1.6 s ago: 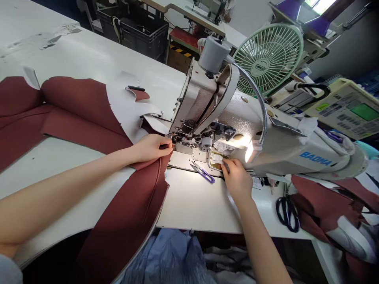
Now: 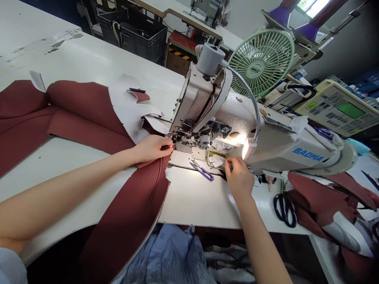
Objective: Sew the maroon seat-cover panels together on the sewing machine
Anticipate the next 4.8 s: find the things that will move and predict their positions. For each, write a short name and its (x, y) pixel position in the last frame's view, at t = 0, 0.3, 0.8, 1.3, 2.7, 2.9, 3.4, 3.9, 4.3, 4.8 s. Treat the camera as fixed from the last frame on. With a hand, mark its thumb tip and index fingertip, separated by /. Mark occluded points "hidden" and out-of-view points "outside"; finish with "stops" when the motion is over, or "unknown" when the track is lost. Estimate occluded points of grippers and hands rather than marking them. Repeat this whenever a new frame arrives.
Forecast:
maroon seat cover with white backing: (86, 131) (86, 131) (90, 129) (99, 129) (104, 130) (103, 130) (103, 130) (103, 130) (100, 130) (96, 131)
small white label: (223, 165) (211, 165) (176, 149) (172, 148) (175, 148) stops
right hand: (230, 162)/(228, 163) (209, 163)/(206, 164) (181, 150)/(178, 148) (175, 153)/(171, 152) (177, 150)/(177, 152) (178, 150)/(176, 152) (179, 150)/(177, 152) stops

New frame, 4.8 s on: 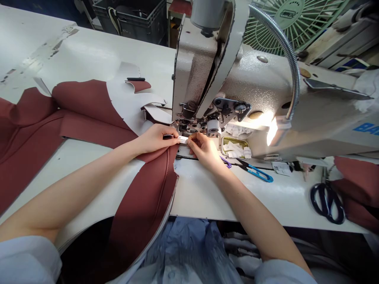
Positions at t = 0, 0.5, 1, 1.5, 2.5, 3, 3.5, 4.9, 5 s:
maroon seat cover with white backing: (95, 130) (92, 129) (94, 136) (96, 136) (103, 133) (108, 127) (110, 127) (105, 120) (105, 120)
left hand: (181, 140)/(176, 143) (175, 131)/(168, 133) (176, 138)/(175, 139) (174, 138)/(174, 140) (177, 144)/(179, 144) (178, 137)/(179, 140) (175, 146)/(174, 149) (176, 146)/(178, 143) (177, 144)/(178, 143)
right hand: (187, 141)/(188, 144) (184, 140)/(184, 143) (183, 136)/(181, 139) (183, 137)/(181, 141) (177, 157)/(174, 157) (181, 152)/(178, 147) (182, 162)/(178, 165) (188, 169)/(181, 161) (187, 170)/(181, 158)

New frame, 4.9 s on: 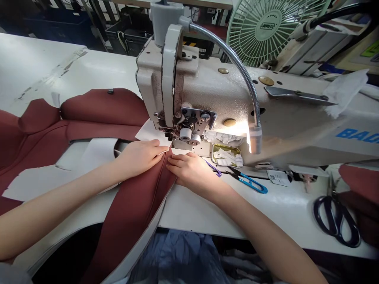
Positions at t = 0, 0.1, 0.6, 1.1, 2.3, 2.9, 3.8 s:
maroon seat cover with white backing: (92, 129) (92, 128) (93, 124) (92, 121) (94, 121) (89, 119) (92, 118)
left hand: (162, 152)/(166, 149) (164, 150)/(166, 150) (165, 147)/(165, 150) (165, 144)/(164, 149) (159, 148)/(160, 153) (166, 143)/(161, 151) (163, 151)/(166, 150)
right hand: (174, 176)/(168, 167) (173, 177)/(168, 165) (169, 164)/(167, 153) (166, 155)/(164, 152) (148, 163)/(149, 160) (162, 160)/(160, 158) (134, 179)/(132, 170)

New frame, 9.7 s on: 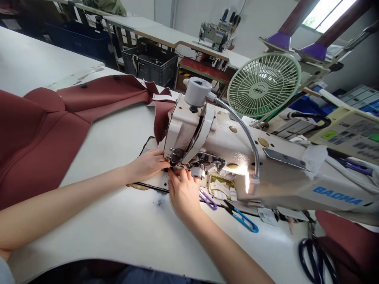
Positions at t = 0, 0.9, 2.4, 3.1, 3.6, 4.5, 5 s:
maroon seat cover with white backing: (68, 120) (16, 128) (51, 237) (17, 228) (68, 180) (91, 160) (93, 155)
left hand: (165, 165)/(169, 169) (140, 144)/(151, 154) (138, 153)/(146, 142) (112, 203)/(127, 196) (140, 175)/(153, 174) (156, 166)/(165, 168) (153, 169)/(166, 170)
right hand: (172, 180)/(169, 170) (170, 181)/(165, 175) (146, 210)/(146, 207) (133, 216)/(119, 205) (156, 197)/(147, 187) (167, 189)/(160, 179) (166, 188)/(160, 179)

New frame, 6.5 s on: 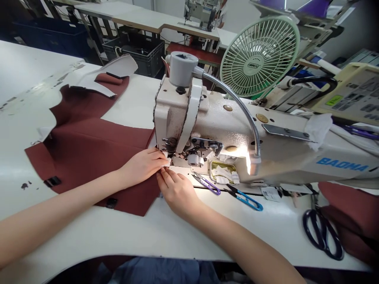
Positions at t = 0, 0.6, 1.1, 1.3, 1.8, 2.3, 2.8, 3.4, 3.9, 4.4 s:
maroon seat cover with white backing: (98, 146) (103, 142) (102, 139) (102, 139) (104, 139) (101, 137) (101, 138) (101, 135) (99, 133) (102, 133)
left hand: (162, 164)/(168, 165) (160, 159)/(167, 164) (163, 159)/(168, 161) (163, 157)/(167, 158) (164, 158)/(165, 161) (164, 158)/(164, 162) (165, 158)/(162, 164) stops

